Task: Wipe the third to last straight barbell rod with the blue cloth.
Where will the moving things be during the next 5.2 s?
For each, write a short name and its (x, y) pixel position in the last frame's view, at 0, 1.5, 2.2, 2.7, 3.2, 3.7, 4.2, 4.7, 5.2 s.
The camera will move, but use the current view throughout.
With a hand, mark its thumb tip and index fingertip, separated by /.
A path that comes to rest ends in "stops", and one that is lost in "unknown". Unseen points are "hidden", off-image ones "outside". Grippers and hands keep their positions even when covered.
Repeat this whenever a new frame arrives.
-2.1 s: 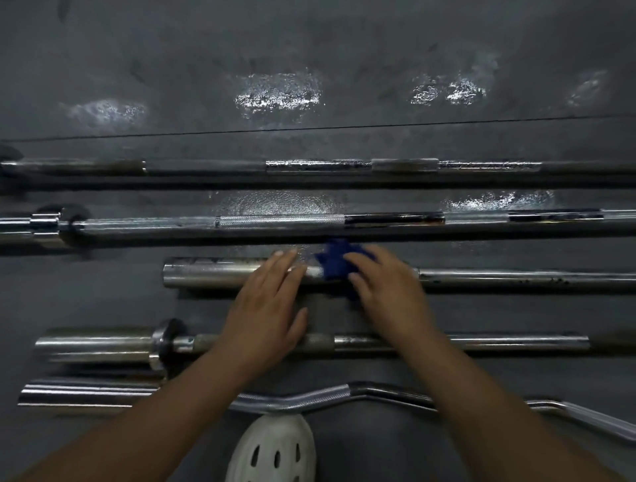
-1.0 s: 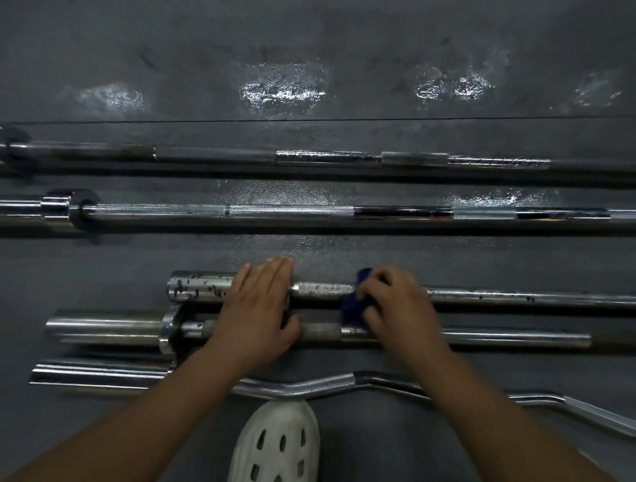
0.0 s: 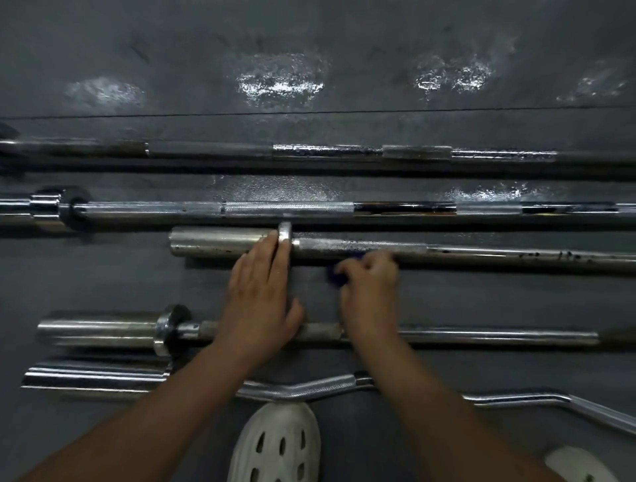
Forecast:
blue cloth: (343, 270) (388, 249) (402, 264) (390, 270) (473, 364) (484, 421) (317, 250) (492, 288) (525, 275)
short straight barbell with worn, mottled sleeves: (429, 252) (435, 253) (448, 292) (470, 297) (608, 390) (608, 390) (437, 295) (462, 293) (476, 292)
left hand: (294, 303)/(280, 244) (291, 285)/(288, 232) (311, 309)/(308, 260) (308, 329)/(306, 277) (358, 424)/(354, 313) (391, 416)/(392, 328) (326, 337)/(319, 268) (435, 345)/(422, 297) (452, 331)/(432, 285)
right hand: (352, 284)/(342, 276) (363, 256)/(360, 238) (392, 274)/(391, 272) (407, 302)/(400, 266) (490, 349)/(485, 323) (476, 415)/(483, 386) (314, 295)/(305, 279) (508, 320)/(502, 291) (524, 311)/(519, 290)

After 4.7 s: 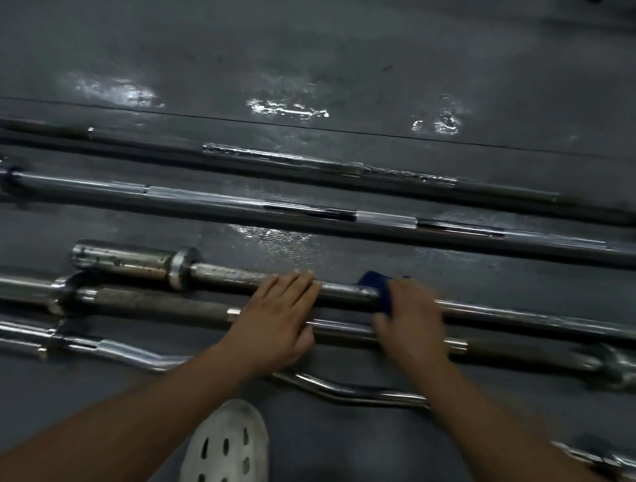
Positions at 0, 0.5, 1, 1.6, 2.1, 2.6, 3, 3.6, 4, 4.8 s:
blue cloth: (376, 289) (411, 282) (398, 282) (274, 263) (298, 273) (373, 283) (446, 285) (625, 419) (582, 357) (459, 298)
short straight barbell with worn, mottled sleeves: (358, 294) (373, 296) (353, 294) (324, 287) (337, 294) (394, 300) (420, 298) (420, 298) (420, 298) (422, 303)
left hand: (307, 332)/(311, 291) (329, 323)/(326, 282) (285, 309)/(282, 269) (212, 300)/(216, 260) (262, 316)/(269, 278) (323, 332)/(329, 293) (358, 329)/(356, 285) (491, 426)/(474, 319) (468, 370)/(455, 302) (442, 338)/(432, 299)
right hand: (384, 320)/(385, 293) (403, 314)/(406, 296) (376, 307)/(383, 283) (252, 287)/(259, 269) (318, 311)/(316, 274) (383, 319)/(380, 286) (458, 277)/(452, 276) outside (594, 319)/(611, 317) (462, 319)/(461, 298)

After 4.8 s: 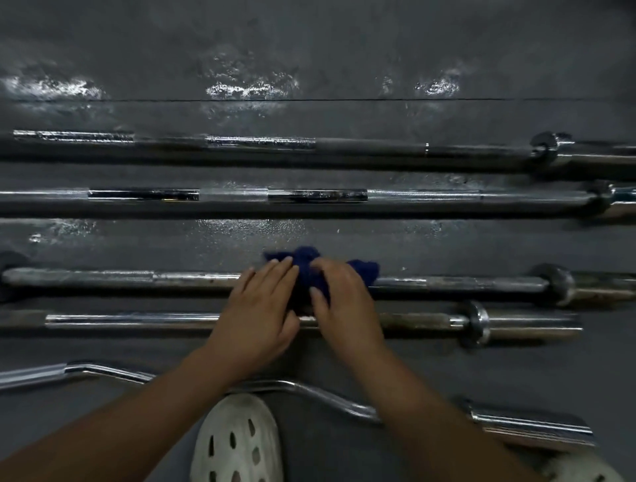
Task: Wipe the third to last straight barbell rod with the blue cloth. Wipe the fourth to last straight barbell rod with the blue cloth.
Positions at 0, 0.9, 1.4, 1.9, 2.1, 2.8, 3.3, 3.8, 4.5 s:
blue cloth: (310, 272) (460, 240) (449, 247) (517, 241) (438, 240) (336, 278) (526, 201) hidden hidden
short straight barbell with worn, mottled sleeves: (288, 281) (342, 265) (356, 254) (344, 254) (342, 256) (289, 281) (433, 282) stops
left hand: (290, 317)/(292, 276) (356, 282)/(353, 245) (358, 298)/(359, 255) (337, 291)/(335, 250) (335, 291)/(333, 252) (307, 330)/(308, 287) (403, 287)/(387, 106) unknown
right hand: (313, 294)/(311, 271) (474, 247)/(476, 235) (482, 270)/(471, 245) (516, 270)/(517, 249) (432, 268)/(433, 248) (366, 287)/(344, 268) (574, 259)/(545, 166) unknown

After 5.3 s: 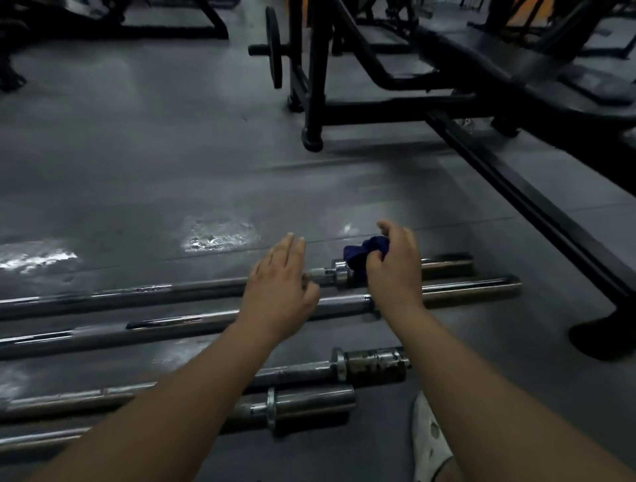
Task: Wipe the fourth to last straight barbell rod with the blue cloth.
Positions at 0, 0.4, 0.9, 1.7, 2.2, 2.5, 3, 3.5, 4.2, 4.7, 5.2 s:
blue cloth: (363, 255) (372, 264) (348, 307) (356, 302) (334, 301) (326, 302) (322, 308) (341, 308) (332, 299) (332, 297) (326, 306)
long shiny chrome straight barbell: (234, 317) (234, 317) (311, 317) (312, 317) (307, 323) (308, 331) (304, 330) (298, 330) (295, 316) (297, 318) (298, 327)
left hand: (312, 277)/(300, 233) (324, 299)/(318, 266) (320, 313)/(316, 289) (307, 328)/(305, 306) (311, 338)/(308, 309) (301, 354)/(305, 319) (296, 353)/(292, 310) (274, 366)/(273, 322) (280, 322)/(276, 294) (276, 329)/(273, 308) (276, 342)/(275, 320)
right hand: (380, 251)/(379, 222) (385, 260)/(384, 242) (348, 318)/(353, 297) (351, 299)/(353, 301) (336, 311)/(340, 294) (328, 312)/(332, 300) (333, 316)/(333, 302) (347, 329)/(348, 304) (349, 320)/(345, 297) (344, 307)/(344, 297) (347, 316)/(339, 309)

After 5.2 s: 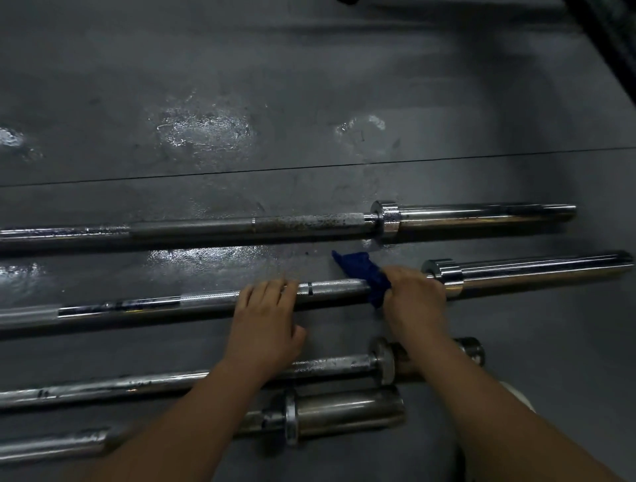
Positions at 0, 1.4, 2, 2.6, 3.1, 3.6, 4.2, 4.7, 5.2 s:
blue cloth: (366, 273) (330, 267) (336, 257) (328, 289) (349, 296) (286, 262) (332, 266) (273, 294) (350, 286)
long shiny chrome straight barbell: (318, 288) (310, 270) (310, 273) (305, 308) (312, 301) (296, 273) (289, 276) (284, 309) (272, 315)
left hand: (296, 329)/(292, 289) (295, 312)/(280, 263) (303, 280)/(283, 272) (290, 308)/(285, 306) (292, 315)/(288, 300) (262, 286)/(265, 269) (261, 279)/(257, 278) (257, 317)/(252, 305) (255, 331)/(247, 295)
right hand: (397, 294)/(383, 280) (340, 288)/(335, 255) (358, 271)/(351, 264) (334, 318)/(326, 306) (364, 318)/(354, 290) (292, 283)/(285, 271) (360, 277)/(348, 263) (279, 311)/(274, 301) (378, 289)/(363, 276)

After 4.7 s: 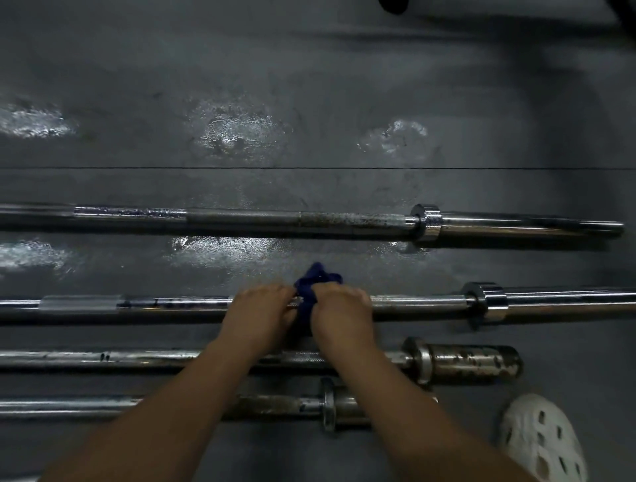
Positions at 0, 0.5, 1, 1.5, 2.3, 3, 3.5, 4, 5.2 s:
blue cloth: (315, 286) (394, 283) (470, 397) outside (314, 306) (306, 287) (304, 274) (342, 257) (291, 263)
long shiny chrome straight barbell: (323, 302) (314, 306) (246, 308) (246, 308) (246, 308) (265, 297) (256, 275) (264, 270) (251, 285)
left hand: (298, 306)/(293, 295) (299, 319)/(292, 284) (251, 413)/(228, 317) outside/(49, 468) (218, 343)/(241, 295) (197, 367)/(221, 308) (225, 318)/(232, 267) (221, 323)/(224, 270) (220, 330)/(223, 291)
right hand: (321, 302)/(314, 293) (422, 287)/(408, 274) (465, 434)/(483, 354) outside (330, 322)/(315, 280) (299, 328)/(301, 291) (321, 271)/(320, 258) (347, 281)/(352, 263) (293, 285)/(294, 280)

